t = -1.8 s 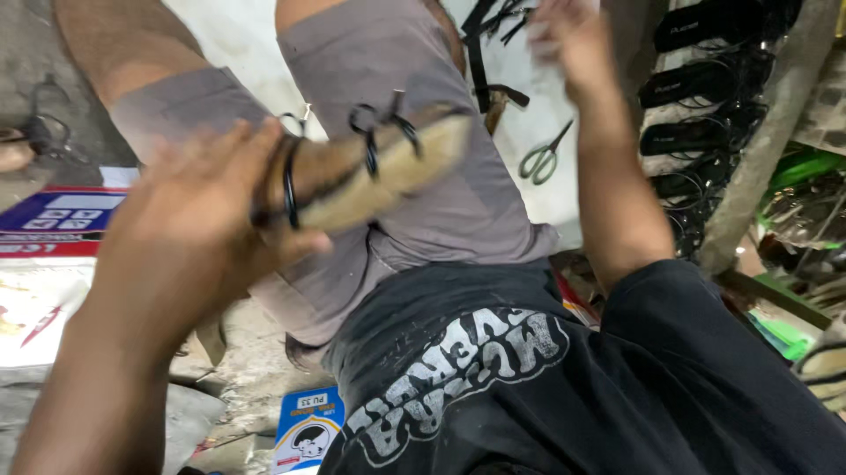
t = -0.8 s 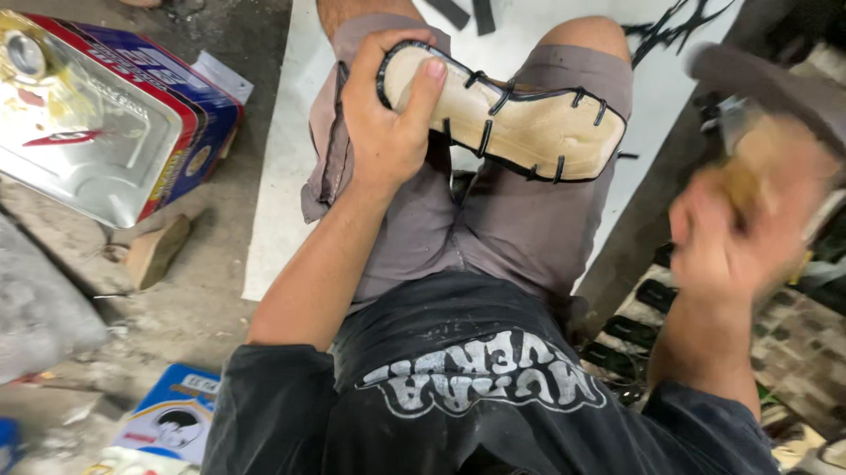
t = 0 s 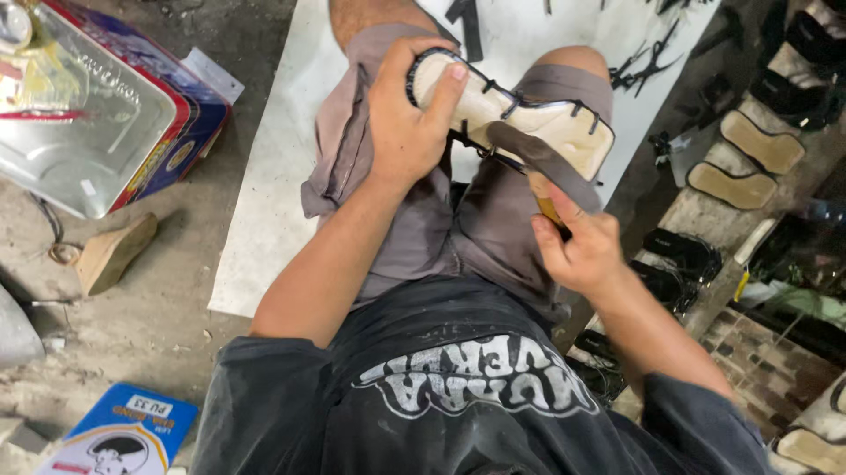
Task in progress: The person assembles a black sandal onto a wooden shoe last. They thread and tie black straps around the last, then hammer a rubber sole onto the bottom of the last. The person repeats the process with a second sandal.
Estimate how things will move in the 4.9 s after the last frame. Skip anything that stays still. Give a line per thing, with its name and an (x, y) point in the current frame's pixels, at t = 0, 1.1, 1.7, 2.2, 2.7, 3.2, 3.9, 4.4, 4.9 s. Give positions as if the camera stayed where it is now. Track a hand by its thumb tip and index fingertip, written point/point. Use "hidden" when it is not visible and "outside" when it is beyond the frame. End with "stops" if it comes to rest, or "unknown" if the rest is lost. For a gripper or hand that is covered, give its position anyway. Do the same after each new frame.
wooden-handled hammer: (545, 178) (798, 219) (732, 247) (552, 109) (517, 163) (525, 171) (741, 252) (614, 156) (699, 193)
right hand: (539, 217)/(551, 175) (600, 244)/(613, 204) (557, 208)/(568, 151) (557, 195)/(571, 139) (509, 200)/(511, 154) (542, 216)/(546, 196) (596, 237)/(601, 207) (614, 238)/(621, 214) (658, 237)/(676, 191)

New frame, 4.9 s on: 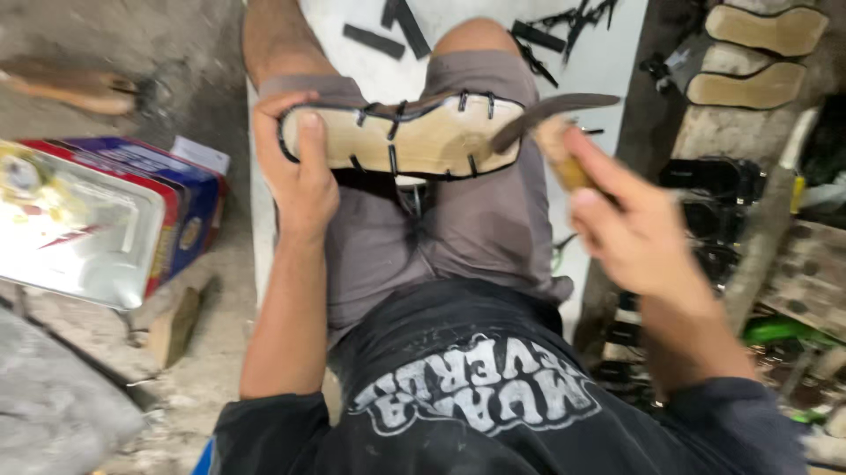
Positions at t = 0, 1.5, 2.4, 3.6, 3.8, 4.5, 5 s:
black strappy sandal: (403, 139) (412, 145) (415, 134) (406, 118) (404, 104) (415, 110) (399, 97)
wooden-handled hammer: (558, 139) (655, 258) (625, 110) (556, 178) (556, 178) (556, 178) hidden
black rubber strip: hidden hidden hidden (515, 198) (502, 183) (599, 62) (423, 127)
left hand: (308, 110)/(302, 96) (317, 105)/(313, 98) (313, 123)/(310, 103) (319, 83)/(300, 70) (320, 73)/(302, 57) (326, 91)/(312, 60) (312, 102)/(310, 74)
right hand: (576, 186)/(577, 133) (576, 284)/(576, 243) (600, 173)/(629, 138) (518, 173)/(519, 147) (508, 163)/(505, 161) (640, 92)/(644, 84) (485, 114)/(485, 106)

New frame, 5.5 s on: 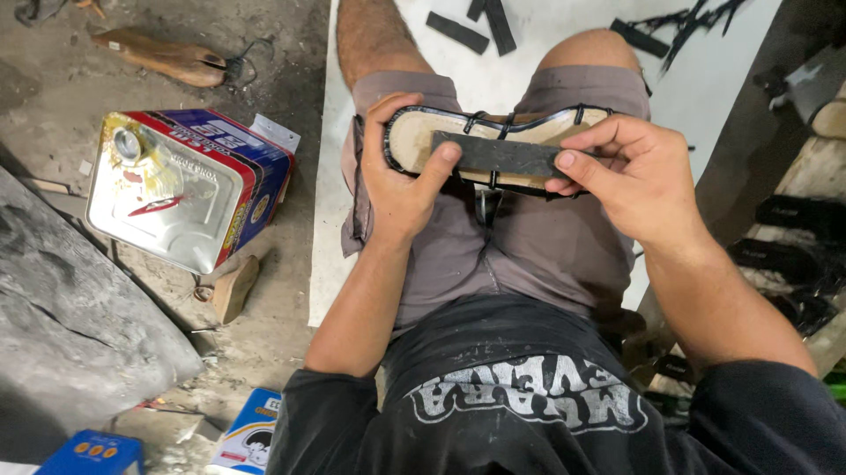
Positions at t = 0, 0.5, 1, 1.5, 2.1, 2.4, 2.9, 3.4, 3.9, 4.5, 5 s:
black strappy sandal: (500, 142) (505, 155) (463, 157) (474, 134) (491, 128) (494, 119) (487, 124) (495, 128) (530, 131) (445, 86) (423, 81)
wooden shoe last: hidden hidden (453, 125) hidden hidden hidden hidden hidden hidden (467, 111) (443, 103)
wooden-handled hammer: hidden hidden (604, 212) (667, 133) (527, 144) (548, 151) (629, 211) (670, 271) (636, 170) hidden hidden
black rubber strip: (496, 156) (519, 163) (462, 164) (469, 145) (461, 132) (497, 124) (492, 128) (494, 134) (546, 134) hidden hidden
left hand: (454, 145)/(414, 102) (450, 138)/(413, 109) (409, 136)/(362, 106) (396, 121)/(364, 97) (409, 111)/(387, 92) (414, 119)/(393, 94) (411, 117)/(388, 94) (413, 126)/(386, 104) (517, 198)/(544, 86) (398, 102)/(499, 73) (366, 104)/(453, 49)
right hand: (567, 155)/(567, 148) (600, 168)/(598, 152) (566, 205)/(577, 203) (657, 169)/(687, 133) (553, 216)/(545, 177) (554, 218)/(558, 212) (611, 251)/(615, 228) (600, 269)/(605, 244) (639, 168)/(650, 158) (654, 125)/(653, 100) (489, 191)/(507, 99)

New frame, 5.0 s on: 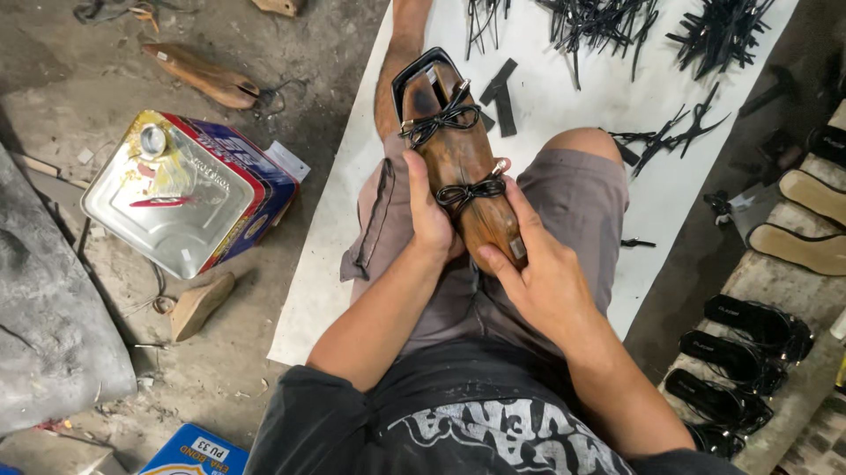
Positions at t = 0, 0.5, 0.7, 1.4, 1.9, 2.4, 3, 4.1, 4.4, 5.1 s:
black strappy sandal: (449, 152) (403, 103) (359, 102) (518, 199) (503, 275) (523, 273) (516, 291) (566, 198) (576, 198) (590, 175)
wooden shoe last: (465, 172) (480, 207) (491, 266) (533, 329) stops
left hand: (400, 155)/(478, 136) (362, 150)/(459, 116) (306, 113)/(405, 80) (493, 211)/(486, 160) (511, 312)/(523, 259) (498, 348)/(519, 269) (508, 412)/(500, 399) (472, 235)/(539, 232) (470, 216)/(540, 219) (442, 173)/(550, 181)
right hand: (486, 250)/(517, 181) (502, 284)/(524, 222) (524, 337)/(529, 272) (527, 272)/(536, 250) (528, 310)/(528, 299) (535, 343)/(538, 332) (550, 416)/(549, 395) (563, 322)/(554, 296) (554, 322)/(558, 282) (558, 293)/(551, 262)

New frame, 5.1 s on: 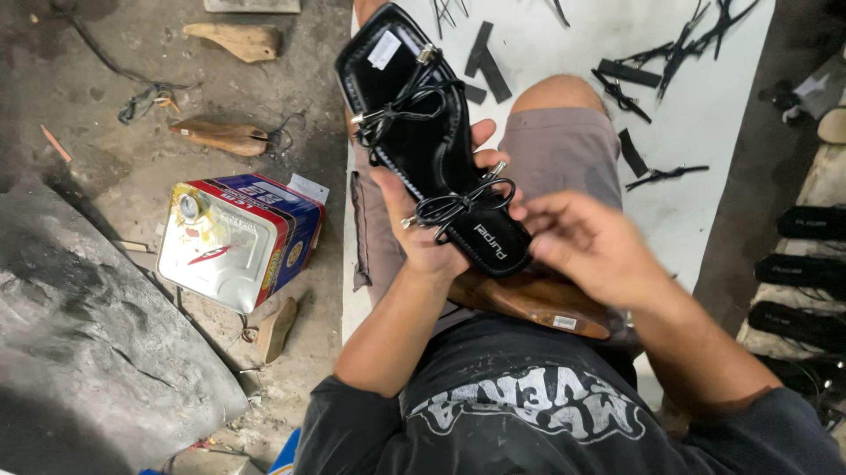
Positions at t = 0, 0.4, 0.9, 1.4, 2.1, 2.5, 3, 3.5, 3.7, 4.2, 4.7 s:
black strappy sandal: (430, 145) (592, 84) outside outside outside stops
wooden shoe last: (531, 301) (531, 301) (531, 301) (531, 301) (531, 301) (531, 301) (531, 301) (513, 208) (492, 201) (514, 279) (515, 277)
black sandal sole with tan underside: (833, 125) (833, 125) (833, 125) (833, 125) (833, 125) outside (408, 151) (434, 182) (425, 156) (493, 204) (490, 205)
left hand: (365, 172)/(482, 132) (417, 149)/(432, 96) (418, 130)/(410, 110) (429, 134)/(421, 115) (431, 139)/(423, 120) (430, 128)/(423, 109) (427, 118)/(439, 103) (396, 203)/(431, 174) (412, 200)/(470, 166) (457, 217)/(546, 230) (491, 227)/(499, 206)
right hand: (539, 239)/(525, 209) (604, 210)/(592, 192) (804, 220)/(815, 215) (789, 209)/(795, 201) (810, 169)/(788, 165) outside (537, 327)/(528, 263) (557, 260)/(573, 209) (534, 260)/(550, 210) (569, 173)/(559, 158) (548, 188)/(547, 170)

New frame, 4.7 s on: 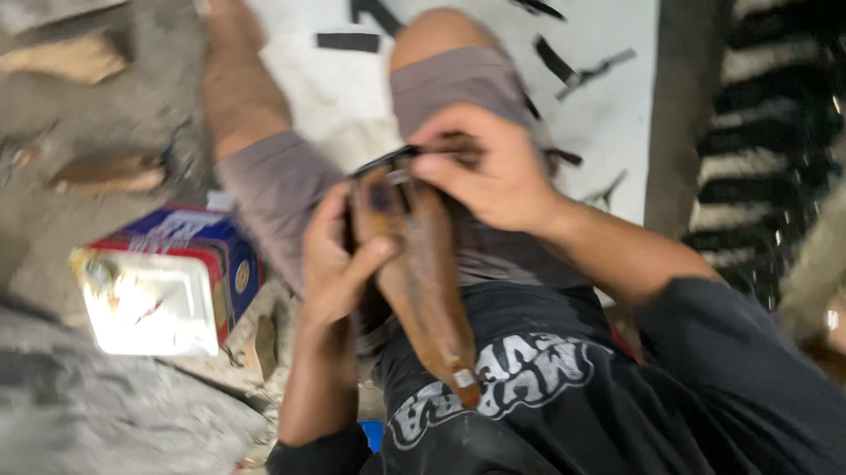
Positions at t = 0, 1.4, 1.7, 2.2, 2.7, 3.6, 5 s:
wooden shoe last: (420, 277) (393, 263) (403, 253) (425, 252) (418, 261) (424, 260) (440, 266)
black sandal sole with tan underside: (370, 198) (379, 142) (361, 134) (234, 269) (271, 236) (261, 239) (291, 227)
black knotted strap: hidden (522, 73) (555, 24) (433, 196) (425, 214) (418, 226) (410, 248)
left hand: (369, 238)/(381, 195) (364, 198)/(356, 187) (380, 205)/(374, 191) (388, 228)/(378, 211) (382, 224)/(375, 217) (372, 233)/(371, 224) (352, 261)/(336, 261)
right hand: (422, 164)/(415, 140) (523, 82)/(532, 77) (568, 21)/outside (450, 196)/(459, 164) (503, 183)/(501, 169) (480, 188)/(481, 186) (464, 205)/(467, 185)

